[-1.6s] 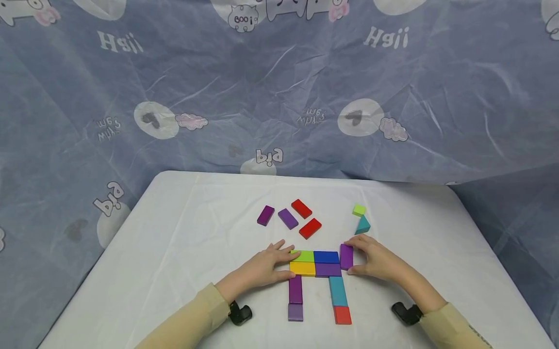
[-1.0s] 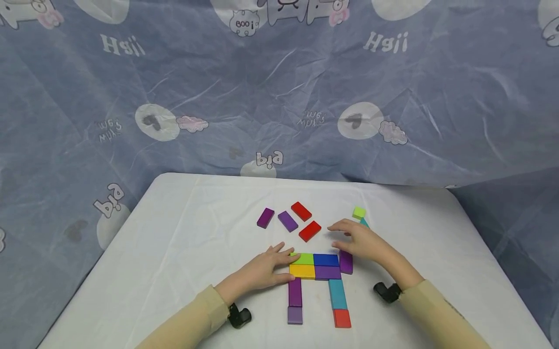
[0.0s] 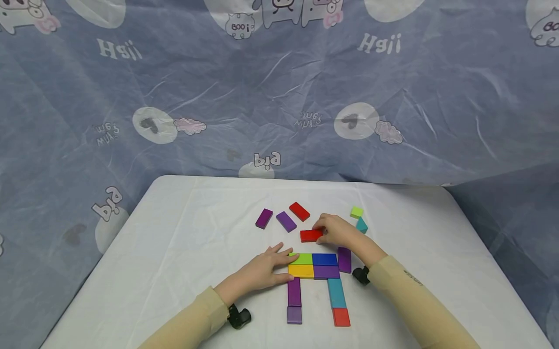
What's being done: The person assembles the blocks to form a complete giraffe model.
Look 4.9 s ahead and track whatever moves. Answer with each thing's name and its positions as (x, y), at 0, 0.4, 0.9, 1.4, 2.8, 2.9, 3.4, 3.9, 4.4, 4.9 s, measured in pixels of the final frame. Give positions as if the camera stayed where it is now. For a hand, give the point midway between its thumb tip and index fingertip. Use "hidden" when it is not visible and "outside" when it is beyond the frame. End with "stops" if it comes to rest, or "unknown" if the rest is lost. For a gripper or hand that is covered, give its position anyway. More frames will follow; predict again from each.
red rectangular block: (311, 236) (323, 231) (343, 229) (340, 231) (344, 236) stops
right hand: (321, 237) (332, 234) (350, 230) (347, 225) (350, 233) (349, 234) (349, 257) (348, 257) (348, 257) (348, 252)

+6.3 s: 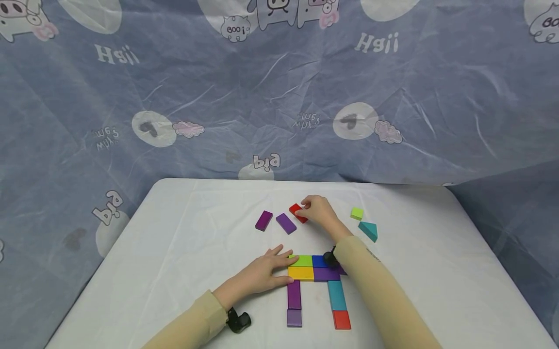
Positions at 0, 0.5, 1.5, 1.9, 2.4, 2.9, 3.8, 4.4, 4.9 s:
red rectangular block: (299, 213) (299, 212) (339, 215) (340, 217) stops
right hand: (305, 209) (306, 215) (348, 217) (349, 216) (347, 213) (347, 214) (347, 216) (330, 210) (299, 216)

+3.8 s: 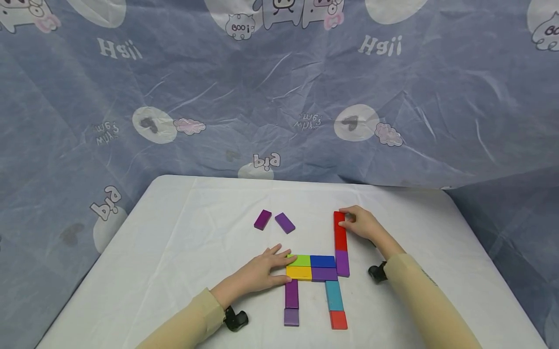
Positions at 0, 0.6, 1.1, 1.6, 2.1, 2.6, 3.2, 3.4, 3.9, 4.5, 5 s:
violet rectangular block: (285, 223) (285, 223) (285, 223) (284, 222) (286, 220) (322, 198) (337, 200) stops
right hand: (346, 217) (329, 210) (299, 216) (292, 225) (297, 225) (331, 204) (346, 206) (346, 206) (346, 198) stops

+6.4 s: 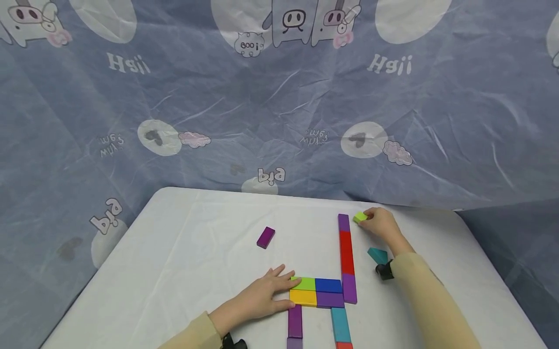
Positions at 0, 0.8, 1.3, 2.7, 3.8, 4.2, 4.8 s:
small lime green square block: (360, 218) (355, 213) (347, 210) (342, 210) stops
teal triangular block: (378, 256) (378, 256) (378, 256) (378, 256) (378, 256) (379, 255) (376, 239)
right hand: (369, 220) (363, 218) (354, 214) (351, 216) (375, 248) (385, 258) (383, 237)

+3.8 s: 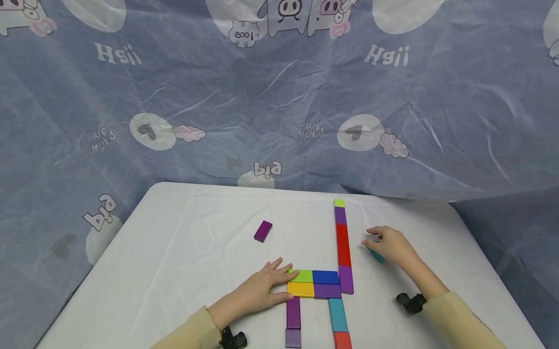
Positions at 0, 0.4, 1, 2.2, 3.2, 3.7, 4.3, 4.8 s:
teal triangular block: (376, 252) (376, 247) (372, 231) (363, 211) (354, 205) stops
right hand: (372, 239) (381, 249) (379, 229) (375, 207) (365, 202) stops

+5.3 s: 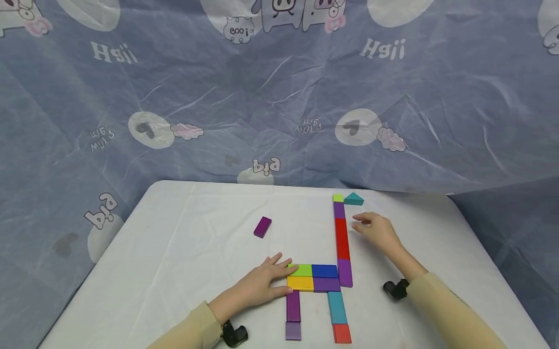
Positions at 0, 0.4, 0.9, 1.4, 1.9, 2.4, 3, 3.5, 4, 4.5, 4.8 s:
dark purple rectangular block: (263, 227) (263, 227) (263, 227) (263, 227) (263, 227) (263, 227) (264, 226) (263, 224) (266, 231) (271, 265) (274, 271)
right hand: (360, 223) (353, 247) (351, 251) stops

